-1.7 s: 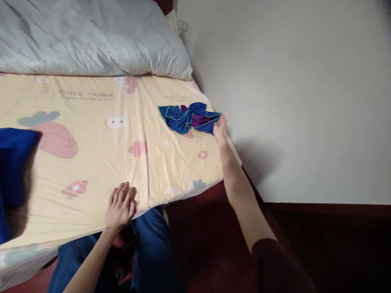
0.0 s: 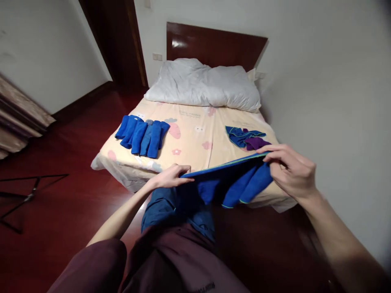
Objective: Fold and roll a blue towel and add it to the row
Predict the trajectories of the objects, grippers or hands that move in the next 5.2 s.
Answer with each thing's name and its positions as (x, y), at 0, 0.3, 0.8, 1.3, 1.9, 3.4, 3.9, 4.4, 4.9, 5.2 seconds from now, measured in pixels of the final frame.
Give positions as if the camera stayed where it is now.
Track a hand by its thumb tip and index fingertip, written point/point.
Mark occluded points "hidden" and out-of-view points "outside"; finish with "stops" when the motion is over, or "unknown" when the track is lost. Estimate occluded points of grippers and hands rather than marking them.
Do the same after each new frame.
blue towel with green trim: (225, 181) (208, 173) (166, 161) (144, 170) (208, 152) (205, 149) (202, 155) (202, 157) (198, 159) (199, 157)
left hand: (195, 180)/(183, 178) (164, 165)/(158, 165) (121, 129)/(122, 134) unknown
right hand: (271, 160)/(258, 165) (265, 150)/(255, 149) (223, 196)/(223, 197) (235, 193)/(234, 195) (297, 167)/(298, 167) (248, 175)/(244, 173) (247, 185)/(242, 183) (239, 156)/(238, 153) (237, 146)/(237, 143) (237, 144)/(240, 145)

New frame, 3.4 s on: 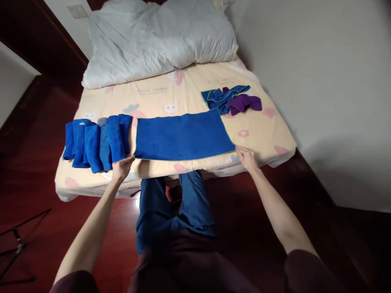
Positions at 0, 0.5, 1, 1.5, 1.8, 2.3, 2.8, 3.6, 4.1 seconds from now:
blue towel with green trim: (181, 137) (181, 145) stops
left hand: (133, 159)/(133, 156) (133, 175)/(136, 173) (143, 146)/(144, 144) (142, 127)/(143, 124) (145, 122)/(141, 122) (157, 130)/(154, 123) (156, 138)/(151, 132) (157, 192)/(157, 183) (156, 192)/(158, 187)
right hand: (238, 151)/(233, 150) (239, 162)/(233, 161) (222, 131)/(221, 127) (218, 116)/(218, 113) (217, 113)/(221, 113) (199, 123)/(198, 118) (216, 122)/(219, 116) (191, 179)/(190, 176) (186, 170)/(186, 171)

